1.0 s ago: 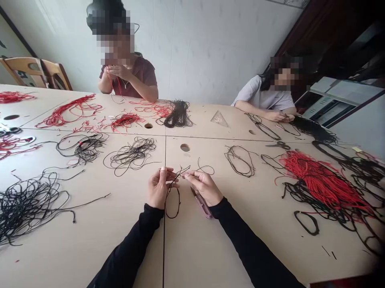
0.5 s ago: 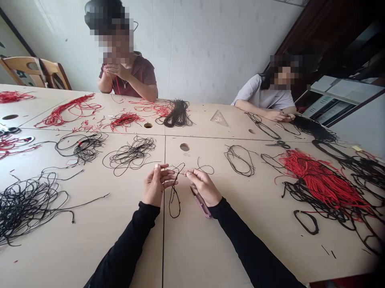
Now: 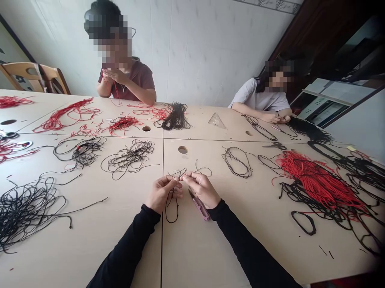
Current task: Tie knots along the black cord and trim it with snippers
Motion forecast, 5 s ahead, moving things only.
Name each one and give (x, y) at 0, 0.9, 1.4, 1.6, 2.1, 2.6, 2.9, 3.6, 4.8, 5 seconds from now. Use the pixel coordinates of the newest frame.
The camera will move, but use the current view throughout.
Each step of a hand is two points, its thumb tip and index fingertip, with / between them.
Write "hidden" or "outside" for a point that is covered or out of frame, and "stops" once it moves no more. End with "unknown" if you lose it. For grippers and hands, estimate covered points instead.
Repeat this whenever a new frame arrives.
looped black cord: (173, 192) (176, 193) (174, 190) (174, 189) (172, 189) (172, 190) (173, 189) (165, 186) (171, 190) (171, 189)
left hand: (181, 178)/(179, 182) (184, 179)/(180, 184) (177, 175)/(176, 180) (175, 174)/(174, 180) (174, 174)/(172, 179) (172, 173)/(173, 177) (176, 174)/(174, 179) (166, 170)/(164, 176) (174, 173)/(176, 179) (171, 171)/(176, 176)
right hand: (183, 176)/(180, 181) (187, 173)/(184, 177) (176, 184)/(177, 188) (175, 185)/(177, 191) (181, 178)/(175, 182) (183, 175)/(178, 180) (182, 177)/(177, 182) (193, 171)/(190, 175) (179, 178)/(177, 177) (179, 178)/(179, 179)

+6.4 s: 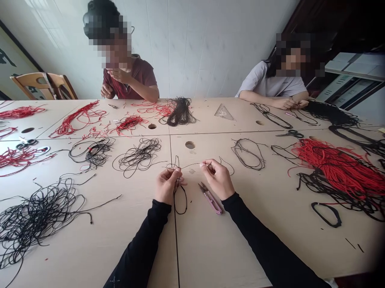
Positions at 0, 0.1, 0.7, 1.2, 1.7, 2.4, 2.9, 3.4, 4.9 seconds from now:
looped black cord: (179, 184) (178, 184) (182, 187) stops
left hand: (181, 168)/(179, 171) (182, 168)/(179, 172) (189, 173)/(188, 176) (187, 171)/(184, 175) (192, 174)/(189, 177) (197, 177)/(194, 183) (194, 175)/(190, 181) (192, 175)/(187, 181) (189, 173)/(184, 178)
right hand: (202, 164)/(202, 169) (202, 164)/(202, 169) (192, 172)/(190, 174) (200, 164)/(200, 169) (198, 167)/(195, 170) (192, 172)/(188, 172) (202, 167)/(197, 164) (186, 153)/(181, 150) (191, 165)/(191, 171)

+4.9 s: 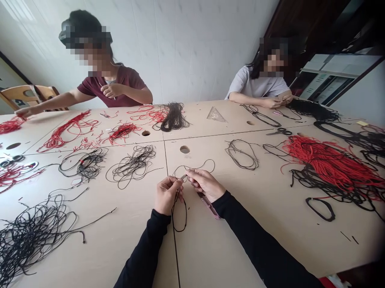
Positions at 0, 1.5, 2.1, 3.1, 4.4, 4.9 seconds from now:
looped black cord: (180, 194) (178, 192) (177, 191) (174, 187) (179, 189) (182, 192)
left hand: (184, 179)/(180, 185) (181, 176)/(178, 182) (179, 175)/(178, 180) (156, 169)/(156, 173) (175, 174)/(176, 177) (183, 178)/(182, 181)
right hand: (185, 171)/(187, 177) (185, 173)/(183, 179) (180, 179)/(180, 184) (185, 175)/(186, 179) (182, 175)/(182, 180) (182, 173)/(181, 176)

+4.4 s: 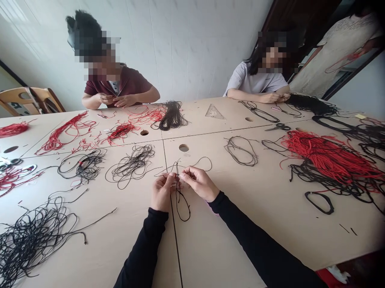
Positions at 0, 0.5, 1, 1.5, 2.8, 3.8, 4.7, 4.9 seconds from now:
left hand: (175, 173)/(176, 176) (183, 176)/(182, 180) (177, 174)/(177, 178) (181, 176)/(179, 178) (176, 173)/(175, 177) (177, 174)/(176, 177) (181, 175)/(178, 177) (184, 176)/(181, 178)

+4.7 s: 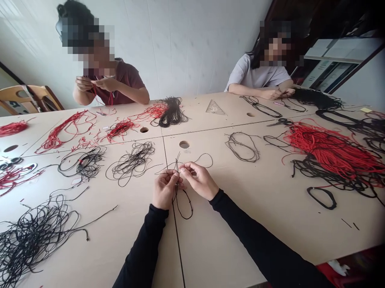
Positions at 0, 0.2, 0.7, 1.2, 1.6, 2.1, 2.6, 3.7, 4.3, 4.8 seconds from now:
left hand: (181, 173)/(178, 174) (184, 174)/(181, 175) (176, 170)/(177, 174) (178, 171)/(176, 174) (178, 172)/(177, 176) (183, 175)/(181, 182) (182, 174)/(181, 176) (173, 171)/(171, 176) (177, 171)/(177, 174) (178, 171)/(179, 174)
right hand: (182, 171)/(179, 171) (183, 169)/(182, 172) (182, 171)/(181, 174) (181, 172)/(181, 175) (187, 167)/(184, 163) (188, 165)/(187, 168) (183, 168)/(183, 170) (211, 153)/(211, 154) (185, 170)/(181, 159) (183, 173)/(183, 174)

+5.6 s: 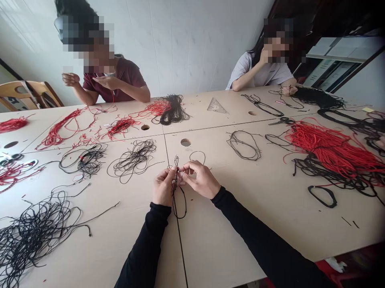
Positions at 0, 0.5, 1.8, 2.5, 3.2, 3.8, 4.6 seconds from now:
left hand: (177, 167)/(178, 171) (173, 166)/(178, 170) (178, 168)/(176, 171) (183, 170)/(181, 172) (178, 167)/(177, 168) (178, 169)/(169, 169) (173, 166)/(171, 168)
right hand: (182, 174)/(182, 175) (185, 173)/(184, 175) (183, 172)/(182, 174) (184, 168)/(184, 165) (184, 167)/(181, 168) (184, 167)/(182, 169) (182, 169)/(178, 170)

